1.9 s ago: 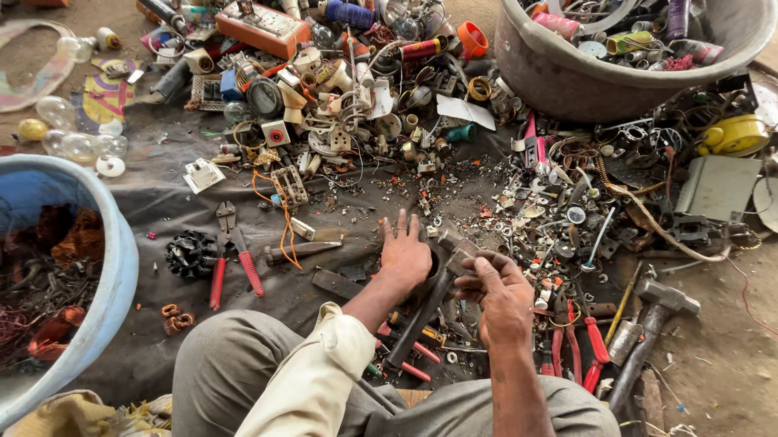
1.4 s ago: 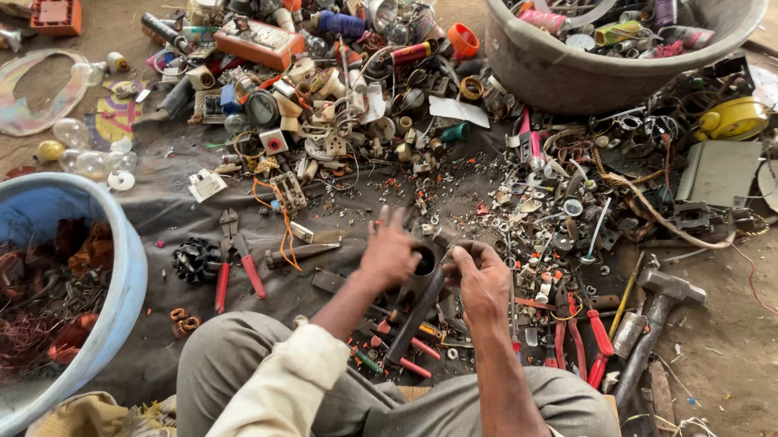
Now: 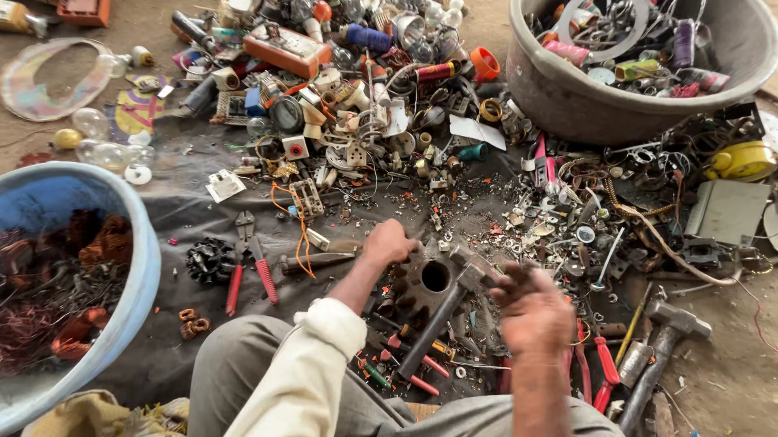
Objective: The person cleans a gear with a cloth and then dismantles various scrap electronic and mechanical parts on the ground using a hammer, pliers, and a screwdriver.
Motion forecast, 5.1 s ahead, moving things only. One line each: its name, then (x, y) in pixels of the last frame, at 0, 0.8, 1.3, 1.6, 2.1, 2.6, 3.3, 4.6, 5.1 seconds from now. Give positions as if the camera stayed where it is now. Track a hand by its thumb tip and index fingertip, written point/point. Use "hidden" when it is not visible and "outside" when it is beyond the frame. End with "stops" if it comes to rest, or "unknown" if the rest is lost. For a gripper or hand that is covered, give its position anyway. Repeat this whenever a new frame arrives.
small square metal piece: hidden hidden (416, 242) (430, 233) (436, 273) (438, 274) (437, 274) hidden hidden
left hand: (414, 242)/(404, 239) (395, 240)/(400, 236) (405, 234)/(418, 231) (422, 239)/(427, 234) (427, 277)/(429, 261) (421, 268)/(429, 265) (426, 271)/(430, 271) (316, 192)/(301, 190) (322, 211)/(298, 181)
right hand: (550, 271)/(531, 262) (498, 268)/(490, 262) (488, 269)/(482, 262) (470, 268)/(462, 261) (446, 280)/(443, 269) (444, 282)/(433, 272) (451, 280)/(438, 281) (477, 290)/(473, 280) (437, 293)/(437, 285)

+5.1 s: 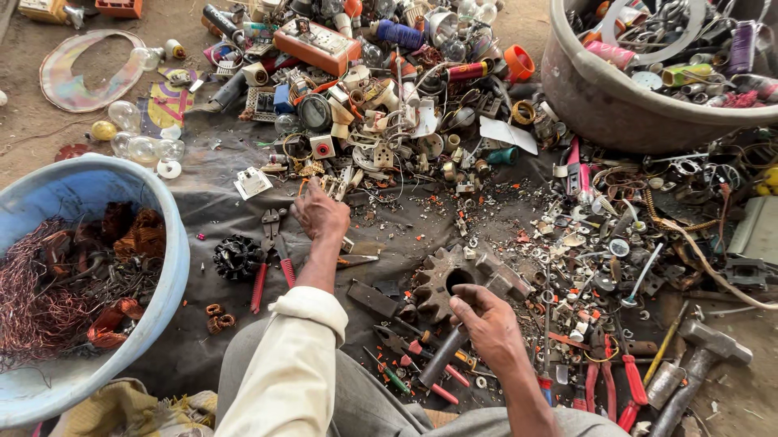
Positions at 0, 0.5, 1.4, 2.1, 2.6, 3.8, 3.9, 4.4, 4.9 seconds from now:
cream rectangular switch block: (321, 189) (446, 259) hidden (454, 239) (428, 269) (432, 270) stops
orange wire: (344, 243) (388, 244) hidden (717, 210) stops
small brass switch contact: hidden hidden hidden hidden hidden hidden (442, 271) (440, 285) (432, 286)
left hand: (336, 209)/(311, 179) (438, 276)/(433, 236) (457, 299)/(465, 296) (457, 250)/(456, 249) (430, 254)/(423, 220) (418, 244)/(420, 242) (431, 267)/(435, 264) (437, 279)/(441, 281) (430, 272)/(434, 275)
right hand: (455, 300)/(454, 290) (472, 291)/(478, 286) (415, 317)/(413, 312) (521, 278)/(520, 262) (480, 281)/(472, 278) (461, 282)/(454, 273) (456, 285)/(449, 277) (450, 286)/(440, 290) (436, 296)/(433, 294)

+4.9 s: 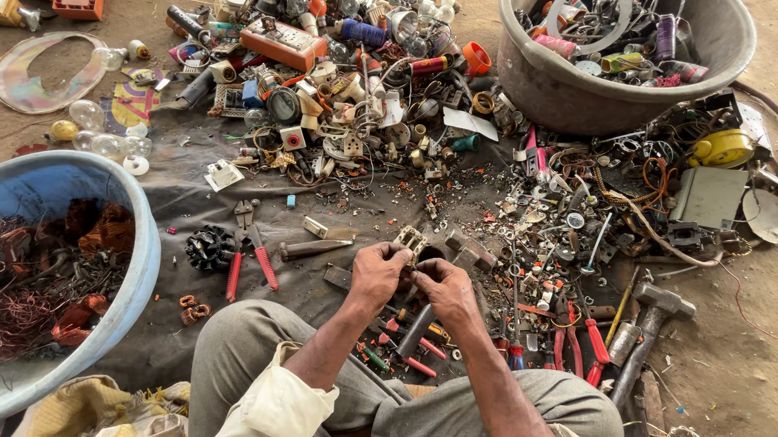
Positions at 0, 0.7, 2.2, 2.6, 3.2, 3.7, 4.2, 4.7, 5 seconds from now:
pliers with red and black handles: (388, 331) (387, 326) (387, 299) (386, 283) (388, 277) (394, 275) (384, 313) (400, 286) (399, 282)
small brass switch contact: (411, 263) (374, 231) (360, 213) (378, 211) (383, 216) (388, 222) (384, 220) (380, 217) (389, 220)
left hand: (408, 250)/(412, 253) (390, 225)/(389, 224) (372, 204)/(376, 206) (367, 202)/(372, 203) (375, 207)/(381, 208) (380, 210)/(381, 210) (311, 190)/(316, 190) (378, 199)/(377, 199) (383, 203)/(383, 203)
right hand: (415, 272)/(412, 272) (394, 341)/(401, 346) (393, 323)/(395, 313) (395, 333)/(384, 291) (400, 327)/(385, 290) (401, 328)/(386, 291) (384, 363)/(376, 314) (397, 339)/(390, 298) (402, 333)/(389, 301)

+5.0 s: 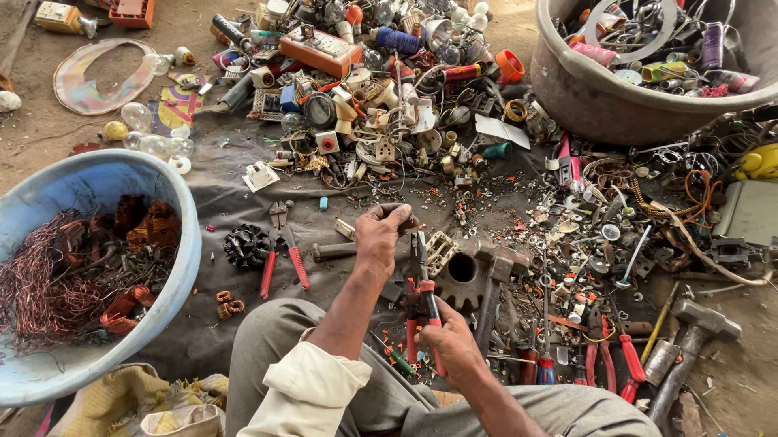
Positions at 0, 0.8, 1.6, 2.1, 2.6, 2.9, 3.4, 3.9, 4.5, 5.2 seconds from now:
pliers with red and black handles: (421, 285) (427, 284) (458, 272) (415, 317) (421, 377) (410, 303) (403, 302) (386, 307) (381, 305) (381, 303)
left hand: (406, 206)/(406, 206) (423, 218)/(422, 217) (420, 219)/(423, 219) (380, 214)/(379, 209) (509, 102)/(500, 107) (467, 166)/(463, 162) (388, 263)/(391, 261) (352, 203)/(354, 200) (358, 213)/(356, 211) (408, 189)/(406, 184)
right hand: (422, 337)/(410, 304) (426, 329)/(420, 310) (440, 315)/(437, 303) (414, 342)/(404, 329) (397, 349)/(391, 350) (398, 341)/(392, 328) (407, 347)/(395, 325) (394, 355)/(389, 343) (388, 357)/(383, 349) (383, 355)/(379, 347)

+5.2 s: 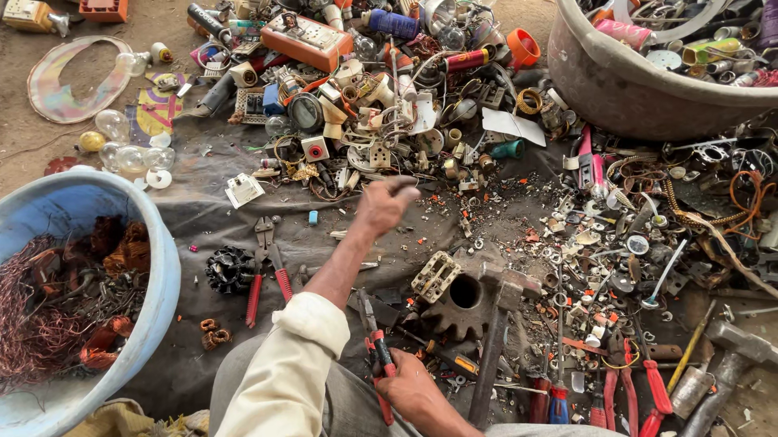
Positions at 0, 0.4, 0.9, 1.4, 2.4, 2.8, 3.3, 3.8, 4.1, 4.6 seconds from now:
pliers with red and black handles: (374, 337) (374, 335) (374, 347) (369, 355) (389, 387) stops
screwdriver with black and yellow handle: (457, 359) (457, 359) (457, 359) (457, 359) (419, 317) (436, 321) (446, 333) (450, 338) (453, 342) (471, 339)
small terminal piece with wire: hidden hidden hidden (382, 179) (395, 273) (396, 290) (385, 281) (374, 282) (361, 287) (445, 359)
left hand: (409, 198)/(407, 191) (369, 191)/(368, 193) (329, 204)/(324, 207) (382, 194)/(378, 201) (387, 266)/(392, 265) (387, 280)/(384, 273) (373, 274)/(364, 258) (364, 271)/(356, 258) (352, 271)/(345, 262) (443, 365)/(447, 352)
right hand: (380, 387)/(377, 377) (381, 387)/(381, 376) (386, 386)/(387, 381) (389, 395)/(383, 383) (426, 338)/(421, 317) (444, 340)/(438, 324) (449, 355)/(443, 344) (456, 355)/(450, 355) (472, 361)/(465, 352) (499, 352)/(487, 343)

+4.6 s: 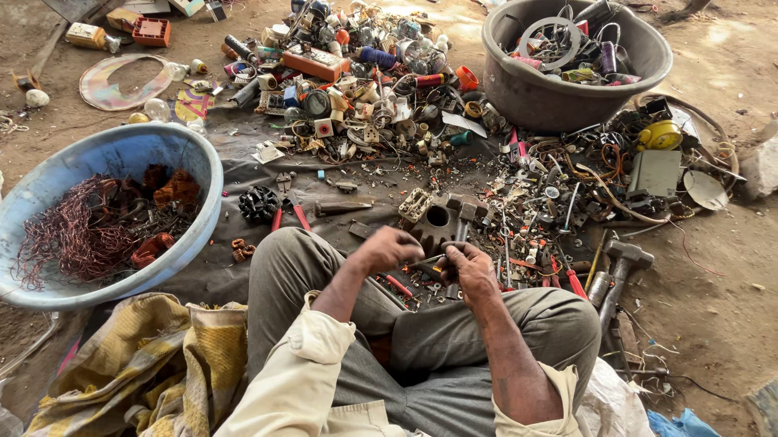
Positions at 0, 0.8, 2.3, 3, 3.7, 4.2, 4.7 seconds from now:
small steel hammer: (462, 233) (462, 233) (458, 243) (465, 236) (444, 231) stops
screwdriver with black and yellow handle: (434, 257) (454, 250) (435, 284) stops
small terminal piece with wire: (418, 254) (424, 249) (427, 217) (416, 225) (414, 221) stops
left hand: (417, 255)/(419, 252) (421, 250)/(419, 253) (423, 214)/(422, 219) (407, 219)/(404, 223) (405, 219)/(402, 224) (402, 217)/(399, 222) (398, 214)/(396, 220)
right hand: (453, 248)/(445, 247) (463, 243)/(459, 241) (449, 264)/(463, 255) (451, 249)/(457, 256) (444, 257)/(461, 240) (445, 264)/(462, 249) (445, 262)/(462, 248)

